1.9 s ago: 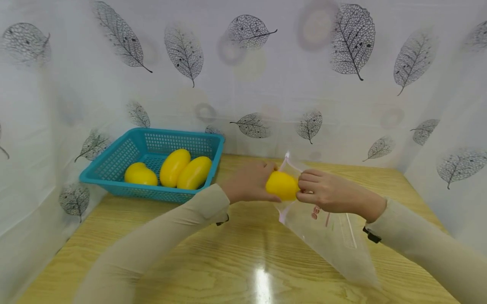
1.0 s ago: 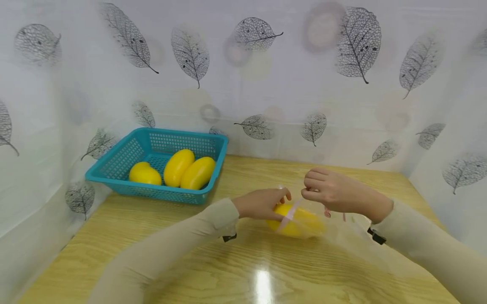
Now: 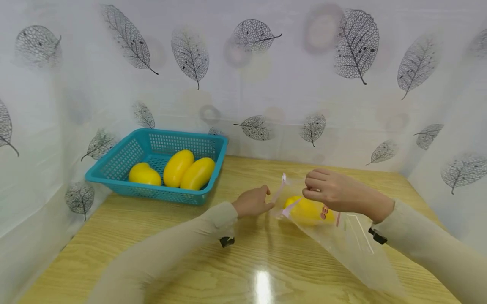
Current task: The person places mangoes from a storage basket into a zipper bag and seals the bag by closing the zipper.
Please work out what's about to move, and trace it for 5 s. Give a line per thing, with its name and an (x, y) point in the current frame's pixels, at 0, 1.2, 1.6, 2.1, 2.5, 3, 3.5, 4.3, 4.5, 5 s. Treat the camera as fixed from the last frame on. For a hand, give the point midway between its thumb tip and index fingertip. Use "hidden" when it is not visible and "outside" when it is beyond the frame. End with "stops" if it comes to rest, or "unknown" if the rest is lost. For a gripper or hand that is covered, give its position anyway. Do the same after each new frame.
clear zipper bag: (338, 233) (315, 207) (312, 182) (315, 188) (312, 203) (320, 218) (322, 220) (323, 219) (323, 218) (325, 214)
yellow mango: (310, 211) (312, 212) (314, 198) (322, 221) (328, 224) (341, 228) (345, 224) stops
left hand: (272, 203) (280, 168) (284, 148) (280, 150) (259, 176) (260, 198) (259, 199) (255, 197) (249, 188) (228, 161)
right hand: (310, 192) (315, 186) (332, 159) (331, 155) (314, 177) (302, 199) (304, 203) (306, 201) (306, 200) (305, 194)

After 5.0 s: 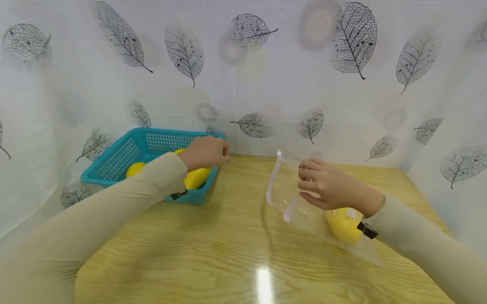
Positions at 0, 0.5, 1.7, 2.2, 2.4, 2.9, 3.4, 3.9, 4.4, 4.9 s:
left hand: (225, 160) (202, 152) unknown

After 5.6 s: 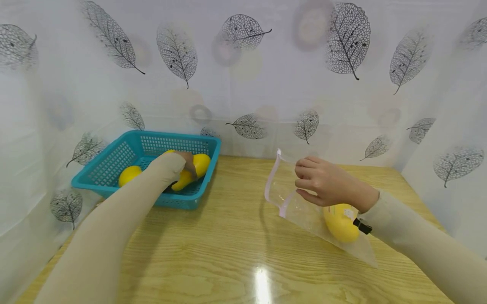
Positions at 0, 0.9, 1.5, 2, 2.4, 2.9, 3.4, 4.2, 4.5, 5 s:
yellow mango: (191, 171) (193, 174) (192, 174) (193, 169) (190, 160) (189, 155) (190, 150) (213, 157) (224, 167) (242, 177)
left hand: (192, 171) (193, 174) (192, 177) (191, 172) (188, 165) (187, 161) (187, 156) (211, 160) (223, 168) (238, 178)

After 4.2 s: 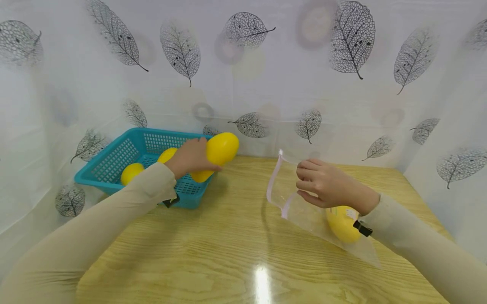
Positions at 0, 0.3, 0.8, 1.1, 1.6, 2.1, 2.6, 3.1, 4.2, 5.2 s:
yellow mango: (215, 155) (227, 165) (244, 175) (253, 179) (265, 183) (278, 190) (284, 195) (296, 205) (302, 206) (306, 205)
left hand: (213, 158) (225, 166) (240, 176) (248, 181) (258, 182) (270, 187) (276, 190) (288, 194) (263, 193) (277, 172)

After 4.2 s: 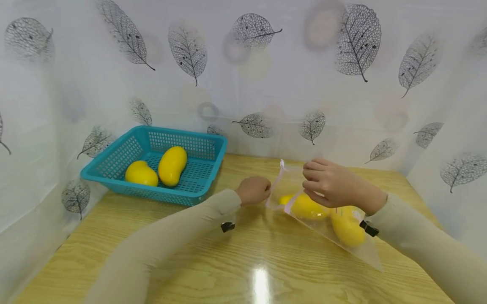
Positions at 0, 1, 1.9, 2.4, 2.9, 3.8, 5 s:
left hand: (266, 193) (281, 172) (265, 188) (261, 184) (256, 176) (228, 154) (192, 137)
right hand: (307, 190) (310, 187) (316, 181) (314, 183) (313, 184) stops

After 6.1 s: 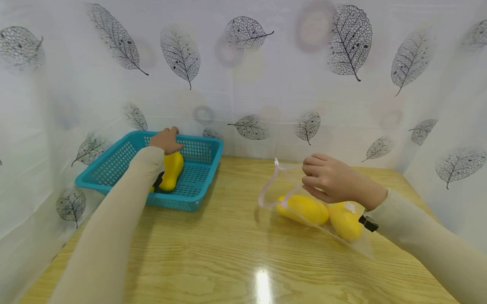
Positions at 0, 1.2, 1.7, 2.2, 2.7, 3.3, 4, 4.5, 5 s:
left hand: (179, 139) (174, 146) (170, 149) (172, 156) (173, 158) (173, 160) stops

